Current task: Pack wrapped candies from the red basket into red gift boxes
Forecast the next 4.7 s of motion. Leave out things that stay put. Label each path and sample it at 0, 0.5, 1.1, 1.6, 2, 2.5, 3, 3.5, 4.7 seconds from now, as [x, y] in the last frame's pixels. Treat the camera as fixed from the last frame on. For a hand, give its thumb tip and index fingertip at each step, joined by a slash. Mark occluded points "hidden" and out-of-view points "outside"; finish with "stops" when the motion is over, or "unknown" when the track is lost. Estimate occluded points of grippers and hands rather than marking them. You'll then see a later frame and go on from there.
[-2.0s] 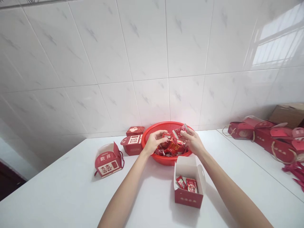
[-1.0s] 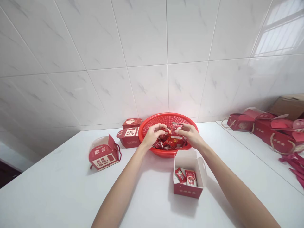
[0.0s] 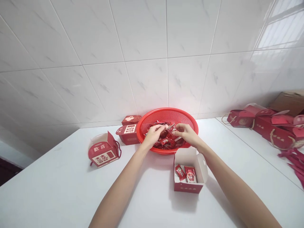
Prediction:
left hand: [166, 127]/[168, 129] [169, 153]/[169, 147] [168, 153]/[170, 144] [168, 151]/[171, 143] [170, 152]/[171, 146] [169, 153]/[169, 147] [170, 154]/[169, 148] [171, 156]/[170, 149] [173, 157]/[172, 150]
right hand: [171, 133]/[173, 132] [169, 146]/[172, 145] [172, 151]/[172, 147] [173, 142]/[174, 138] [178, 135]/[180, 130] [180, 135]/[177, 133] [198, 126]/[195, 120] [183, 136]/[178, 134] [181, 132]/[190, 131]

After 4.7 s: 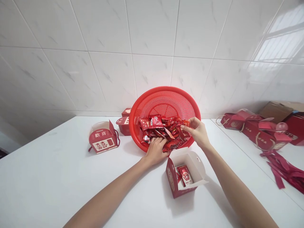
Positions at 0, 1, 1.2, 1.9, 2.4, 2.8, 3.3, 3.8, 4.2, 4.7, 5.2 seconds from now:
red plastic basket: [165, 121] [163, 121] [164, 121] [164, 121] [163, 121] [161, 120] [161, 121] [160, 119] [164, 117] [160, 125] [158, 132]
dark red candy packet with round white emblem: hidden hidden hidden hidden hidden hidden hidden [205, 142] [195, 148] [186, 148] [191, 149]
shiny orange-red wrapped candy: [185, 124] hidden hidden [187, 127] [185, 129] [192, 140] [200, 153] [210, 152] [208, 152] [199, 154] hidden
left hand: [169, 150]/[169, 144] [167, 150]/[168, 144] [167, 150]/[168, 144] [167, 151]/[168, 144] [167, 150]/[168, 144] [166, 150]/[168, 143] [166, 150]/[168, 144] [165, 149]/[168, 143] [168, 143]/[167, 134] [167, 132]/[161, 130] [164, 139]/[159, 125]
right hand: [180, 126]/[188, 126] [180, 130]/[176, 129] [179, 134]/[173, 130] [182, 125]/[183, 125] [184, 121]/[179, 125] [194, 143]/[192, 143] [194, 156]/[194, 154] [207, 141]/[202, 146] [205, 140]/[197, 148] [191, 156]/[191, 154] [190, 157]/[188, 156]

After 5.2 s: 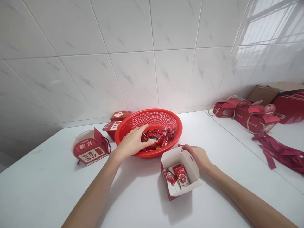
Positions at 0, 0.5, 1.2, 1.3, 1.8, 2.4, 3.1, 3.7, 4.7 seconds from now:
dark red candy packet with round white emblem: [184, 145] [189, 144] [174, 125] [169, 122] [159, 115] [160, 118] [159, 122] [157, 120] [159, 119]
left hand: [154, 140]/[149, 125] [159, 145]/[165, 139] [174, 123]/[174, 122] [171, 121]/[171, 120] [160, 115]/[159, 116] [161, 115]/[160, 119] [160, 116]/[157, 123] [159, 112]/[155, 121] [156, 114]/[156, 119]
right hand: [184, 153]/[183, 152] [193, 137]/[197, 144] [176, 116]/[180, 122] [172, 114]/[175, 119] [162, 111]/[161, 116] [159, 113]/[163, 119] [156, 120]/[163, 122] [153, 122]/[157, 124] [159, 119]/[165, 123]

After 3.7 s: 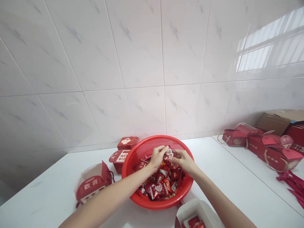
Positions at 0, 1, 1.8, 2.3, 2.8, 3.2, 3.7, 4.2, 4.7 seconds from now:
dark red candy packet with round white emblem: [169, 154] [171, 152] [174, 149] [175, 149] [176, 152] [179, 149] stops
left hand: [171, 146]/[166, 154] [168, 146]/[167, 151] [175, 154]/[172, 147] [176, 153]/[173, 146] [177, 155]/[175, 149] [179, 162]/[176, 151] [168, 155]/[169, 154] [174, 165]/[176, 163] [170, 171]/[173, 168]
right hand: [166, 159]/[170, 159] [172, 154]/[177, 158] [177, 147]/[178, 151] [177, 146]/[179, 150] [177, 145]/[180, 151] [180, 143]/[183, 149] stops

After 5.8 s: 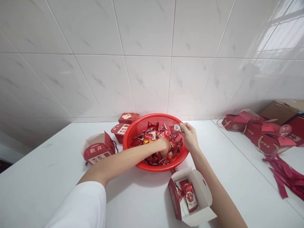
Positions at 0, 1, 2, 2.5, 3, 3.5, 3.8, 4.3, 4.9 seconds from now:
red gift box with gold emblem: [189, 197] [189, 197] [189, 197] [189, 197] [189, 197] [189, 197] [189, 197] [184, 189] [182, 186]
dark red candy packet with round white emblem: [177, 129] [200, 153] [199, 154] [194, 149] [206, 158] [208, 159] [188, 138] hidden hidden
red candy packet with white label: hidden hidden [167, 133] [165, 137] [187, 174] [182, 195] [182, 195] [182, 195] hidden
left hand: [162, 157]/[167, 152] [164, 154]/[168, 149] [167, 136]/[166, 128] [166, 140]/[167, 132] [181, 174]/[194, 152] [177, 180]/[181, 184] [168, 169]/[175, 175] [174, 184]/[180, 174] [179, 195]/[180, 189]
right hand: [179, 122]/[181, 128] [196, 140]/[199, 147] [195, 141]/[197, 148] [191, 138]/[193, 143] [203, 145]/[206, 149] [206, 148]/[209, 152] [189, 127]/[190, 132] [195, 151]/[193, 153] [191, 181]/[193, 178]

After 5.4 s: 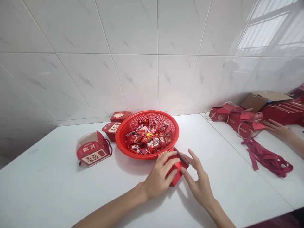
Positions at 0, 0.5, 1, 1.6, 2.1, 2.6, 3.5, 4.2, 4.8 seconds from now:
red gift box with gold emblem: [177, 168] [193, 157] [225, 118] [221, 119] stops
red gift box with cord handles and white characters: [93, 149] [93, 149] [93, 149] [93, 149] [93, 149] [95, 156] [162, 182] stops
small dark red candy bar: [168, 159] [168, 159] [168, 159] [170, 158] [160, 171] hidden hidden hidden hidden
left hand: [175, 170]/[181, 162] [171, 160]/[175, 155] [142, 138]/[145, 138] [116, 123]/[117, 123] [84, 135]/[85, 134] [85, 146]/[89, 146] unknown
right hand: [183, 168]/[186, 150] [195, 159]/[196, 148] [222, 123]/[237, 120] [169, 166]/[170, 157] [166, 161]/[166, 169] [158, 134]/[155, 134] [178, 184]/[179, 183] [164, 137]/[161, 134] [160, 142]/[155, 135]

